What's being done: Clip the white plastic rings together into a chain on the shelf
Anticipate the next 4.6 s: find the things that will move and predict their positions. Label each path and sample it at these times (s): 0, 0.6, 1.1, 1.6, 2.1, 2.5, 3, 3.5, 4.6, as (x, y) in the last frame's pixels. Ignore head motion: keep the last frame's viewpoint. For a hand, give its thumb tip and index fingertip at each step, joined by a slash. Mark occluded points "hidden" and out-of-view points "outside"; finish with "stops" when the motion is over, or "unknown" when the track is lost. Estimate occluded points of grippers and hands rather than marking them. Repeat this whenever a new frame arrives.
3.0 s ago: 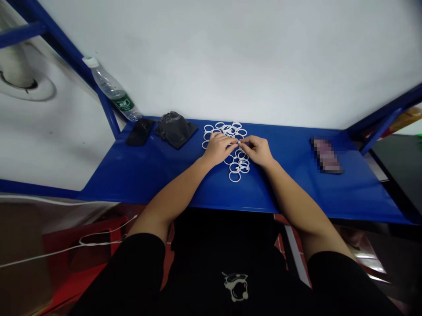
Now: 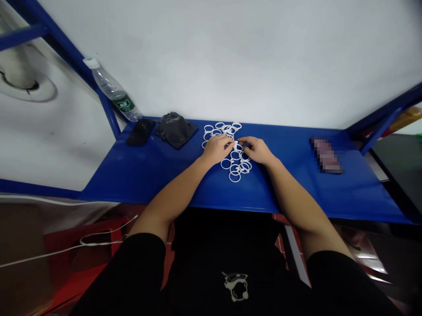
white plastic ring: (237, 147) (237, 147) (245, 143) (249, 139) (244, 143) (241, 145) (237, 142) (236, 143) hidden
left hand: (233, 142)/(234, 145) (231, 142)/(234, 141) (229, 138)/(231, 135) (241, 157)/(239, 155) (241, 149)/(239, 146) (239, 145)/(239, 146) (236, 141)/(236, 142) (235, 140)/(235, 142) (208, 148)/(208, 146)
right hand: (245, 148)/(236, 142) (234, 154)/(236, 151) (244, 137)/(241, 139) (246, 134)/(245, 133) (240, 139)/(238, 134) (238, 142)/(236, 137) (239, 143)/(234, 142) (237, 144)/(233, 139) (231, 153)/(230, 153)

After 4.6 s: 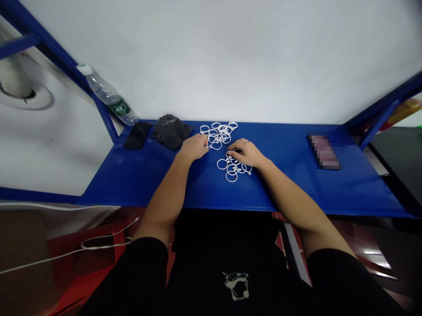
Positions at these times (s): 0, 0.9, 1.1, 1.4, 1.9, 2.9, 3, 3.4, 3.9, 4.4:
white plastic ring: (206, 144) (231, 145) (230, 146) (232, 146) (228, 151) (228, 151) (228, 151) hidden hidden hidden
white plastic ring: hidden hidden hidden hidden hidden (219, 140) (219, 140) (232, 140) (232, 139) (233, 143)
left hand: (206, 149)/(206, 146) (231, 143)/(231, 144) (231, 143)/(229, 144) (232, 143)/(230, 145) (217, 136)/(217, 139) (217, 144)/(220, 145) (216, 143)/(221, 144) (227, 144)/(232, 146) (228, 140)/(229, 135) (232, 143)/(233, 143)
right hand: (228, 153)/(227, 153) (233, 144)/(230, 145) (233, 144)/(230, 145) (234, 143)/(232, 146) (237, 142)/(233, 144) (231, 148)/(226, 148) (231, 147)/(227, 146) (236, 140)/(233, 134) (234, 144)/(229, 134) (235, 142)/(233, 143)

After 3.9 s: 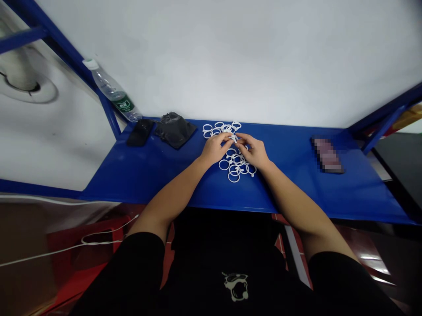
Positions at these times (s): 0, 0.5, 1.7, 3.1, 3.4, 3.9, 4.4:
white plastic ring: (234, 139) (236, 143) (231, 152) hidden hidden hidden hidden
white plastic ring: hidden hidden (219, 138) (236, 144) (236, 146) (231, 148) (231, 148)
left hand: (230, 140)/(232, 135) (234, 143)/(235, 143) (214, 140)/(221, 135) (234, 142)/(237, 142) (235, 144)/(238, 143) (234, 144)/(236, 142) (224, 144)/(226, 141)
right hand: (236, 144)/(232, 134) (238, 142)/(236, 143) (232, 151)/(229, 151) (237, 143)/(236, 146) (238, 141)/(238, 146) (240, 139)/(237, 145) (235, 141)/(234, 146)

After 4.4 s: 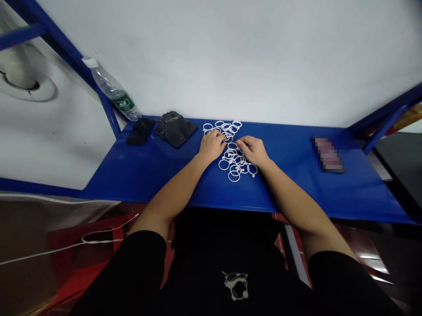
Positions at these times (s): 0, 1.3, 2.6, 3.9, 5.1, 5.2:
white plastic ring: hidden (224, 139) (237, 138) (230, 145) hidden hidden
white plastic ring: hidden hidden hidden (214, 130) (237, 143) (237, 144)
left hand: (224, 143)/(226, 140) (223, 141)/(226, 139) (233, 139)/(235, 140) (215, 139)/(216, 138) (235, 141)/(236, 136) (235, 141)/(236, 136)

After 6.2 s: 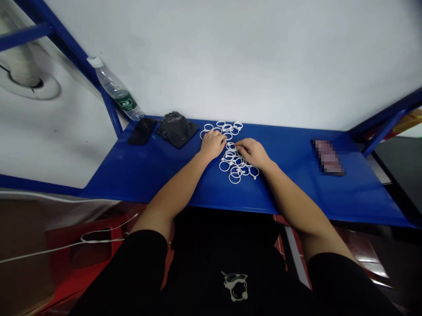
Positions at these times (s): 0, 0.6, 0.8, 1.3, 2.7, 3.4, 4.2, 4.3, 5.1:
white plastic ring: (228, 136) (239, 136) (240, 135) (239, 137) hidden hidden hidden hidden hidden
left hand: (224, 141)/(226, 139) (232, 139)/(235, 135) (236, 140)/(236, 140) (238, 141)/(238, 143) (231, 142)/(231, 139) (235, 143)/(235, 137) (236, 142)/(237, 142) (236, 142)/(237, 144) (241, 153)/(241, 153)
right hand: (238, 147)/(234, 147) (240, 142)/(237, 137) (239, 142)/(235, 140) (240, 143)/(237, 143) (236, 145)/(228, 141) (241, 139)/(237, 134) (240, 141)/(236, 142) (240, 141)/(236, 143) (244, 135)/(242, 125)

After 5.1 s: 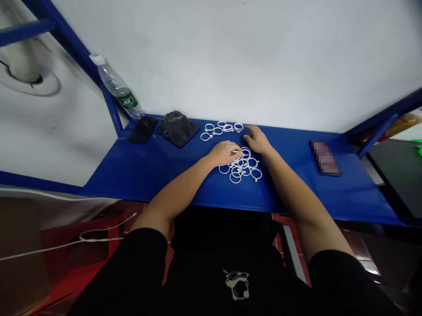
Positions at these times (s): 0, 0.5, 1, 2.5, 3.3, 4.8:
white plastic ring: (239, 127) (242, 135) (242, 136) (245, 140) (242, 142) (241, 145)
white plastic ring: (206, 137) (206, 137) (206, 137) (206, 137) (206, 137) (219, 137)
left hand: (241, 153)/(241, 154) (243, 152)/(241, 154) (238, 141)/(238, 137) (240, 148)/(240, 148) (239, 144)/(240, 142) (220, 139)/(224, 138)
right hand: (244, 136)/(242, 126) (243, 139)/(239, 138) (241, 141)/(240, 133) (246, 142)/(245, 131) (243, 141)/(239, 141) (241, 143)/(238, 143)

